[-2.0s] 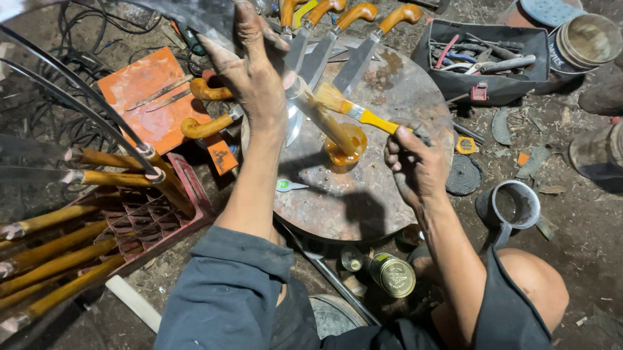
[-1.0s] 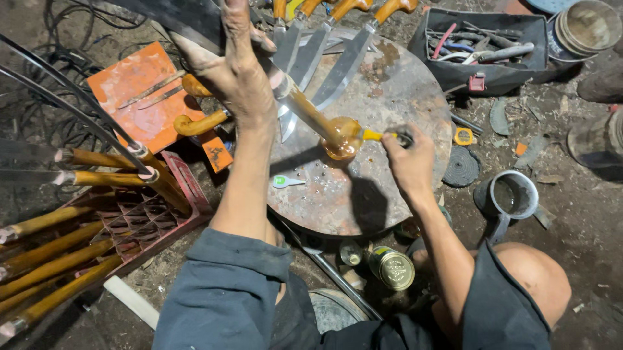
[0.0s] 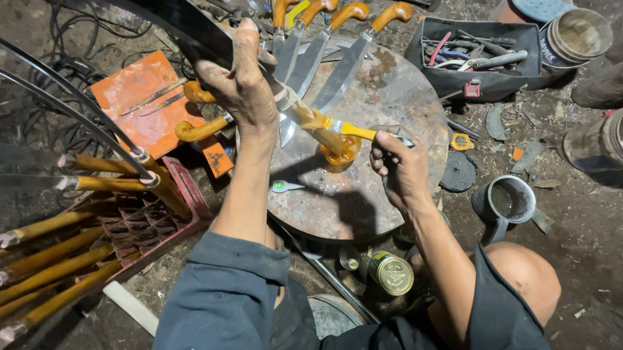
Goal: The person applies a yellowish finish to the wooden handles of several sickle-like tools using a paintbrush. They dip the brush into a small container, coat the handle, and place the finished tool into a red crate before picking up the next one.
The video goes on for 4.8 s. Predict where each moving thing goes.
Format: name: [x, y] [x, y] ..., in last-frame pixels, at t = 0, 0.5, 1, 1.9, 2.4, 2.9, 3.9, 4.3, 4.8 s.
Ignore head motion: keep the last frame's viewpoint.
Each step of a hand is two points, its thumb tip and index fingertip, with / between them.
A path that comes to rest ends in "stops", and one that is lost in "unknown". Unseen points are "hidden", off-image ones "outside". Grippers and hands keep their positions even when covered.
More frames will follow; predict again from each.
long curved blade with wooden handle: [278, 91] [279, 91] [282, 98] [275, 104] stops
yellow-handled paintbrush: [354, 130] [364, 142] [347, 123] [370, 145] [357, 150] [369, 133] [364, 143] stops
left hand: [245, 30]/[248, 39] [248, 36]/[252, 49] [252, 40]/[259, 55] [205, 37]/[212, 25] [195, 40]/[217, 31] [185, 33]/[219, 48] [180, 31]/[216, 52] [181, 29]/[218, 52] [182, 25]/[224, 43]
right hand: [383, 135]/[380, 135] [387, 141]/[385, 142] [383, 134]/[384, 135] [379, 143]/[382, 144] [360, 153]/[364, 147] [393, 140]/[388, 140] [379, 146]/[377, 145] [371, 146]/[371, 146] [364, 147]/[368, 142]

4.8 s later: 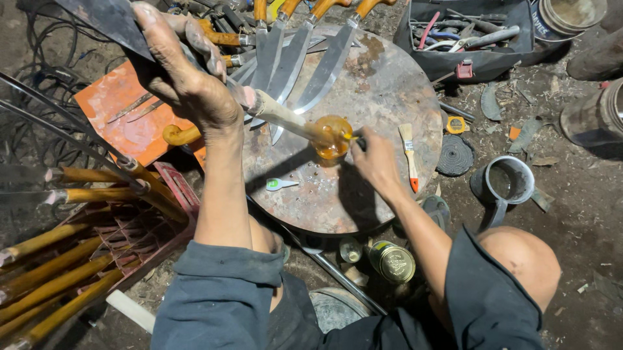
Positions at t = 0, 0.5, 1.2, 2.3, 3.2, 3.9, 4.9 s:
long curved blade with wooden handle: [247, 97] [244, 104] [242, 102] [252, 103] [247, 103] [254, 110] [254, 98]
yellow-handled paintbrush: [349, 138] [347, 122] [354, 129] [339, 120] [356, 126] [350, 141] [344, 116]
left hand: [140, 24]/[191, 39] [139, 35]/[187, 50] [137, 31]/[191, 53] [160, 40]/[160, 16] [162, 45]/[159, 25] [167, 53]/[184, 33] [164, 42]/[156, 20]
right hand: [351, 139]/[356, 133] [374, 123]/[369, 126] [373, 130]/[372, 132] [373, 126]/[368, 123] [366, 130]/[366, 129] [348, 143]/[351, 144] [377, 118]/[374, 114]

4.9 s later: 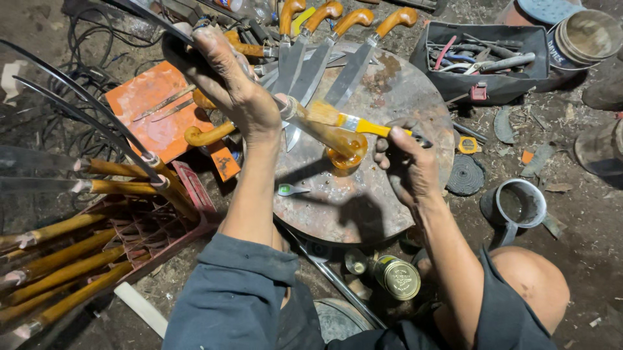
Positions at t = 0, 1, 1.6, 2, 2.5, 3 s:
long curved blade with wooden handle: [282, 104] [286, 103] [296, 105] [296, 99] [278, 94] [278, 98]
yellow-handled paintbrush: [365, 126] [368, 123] [361, 127] [371, 125] [383, 139] [368, 146]
left hand: [208, 47]/[201, 27] [209, 48]/[229, 39] [210, 51]/[245, 46] [213, 38]/[254, 38] [199, 21]/[229, 24] [214, 24]/[239, 32]
right hand: [397, 130]/[394, 126] [396, 129]/[396, 127] [392, 130]/[393, 129] [401, 132]/[400, 131] [391, 137]/[394, 137] [368, 152]/[371, 146]

